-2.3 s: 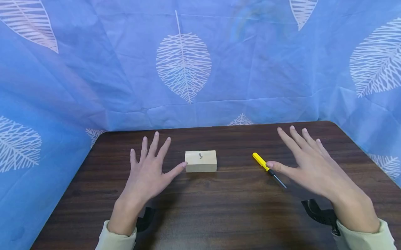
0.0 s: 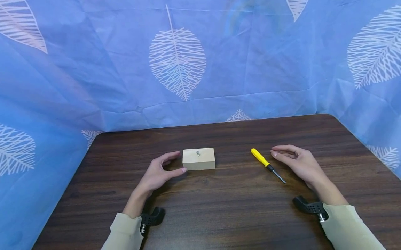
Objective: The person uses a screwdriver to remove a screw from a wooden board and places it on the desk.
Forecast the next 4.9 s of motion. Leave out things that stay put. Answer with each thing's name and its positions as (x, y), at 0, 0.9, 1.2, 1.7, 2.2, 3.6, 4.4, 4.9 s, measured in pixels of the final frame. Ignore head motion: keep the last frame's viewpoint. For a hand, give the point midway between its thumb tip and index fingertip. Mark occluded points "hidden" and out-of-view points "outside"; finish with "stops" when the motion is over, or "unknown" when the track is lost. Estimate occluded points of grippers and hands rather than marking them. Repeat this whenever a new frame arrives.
yellow-handled screwdriver: (266, 163) (266, 163) (266, 163) (262, 166) (263, 162) (258, 148) (241, 144) (230, 135)
right hand: (276, 151) (266, 156) (265, 160) (265, 164) (266, 160) (263, 144) (246, 140) (234, 132)

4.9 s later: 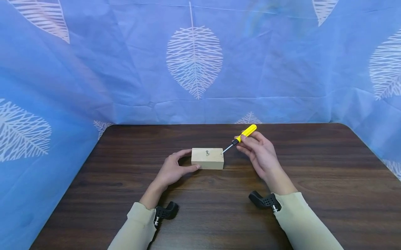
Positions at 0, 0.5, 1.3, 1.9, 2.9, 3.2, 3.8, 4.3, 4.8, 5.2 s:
yellow-handled screwdriver: (241, 138) (229, 133) (222, 131) (209, 132) (205, 134) (206, 133) (206, 134) (208, 134) (206, 135) (209, 133)
right hand: (245, 135) (234, 131) (227, 129) (210, 133) (205, 134) (206, 133) (205, 134) (205, 134) (203, 136) (207, 133)

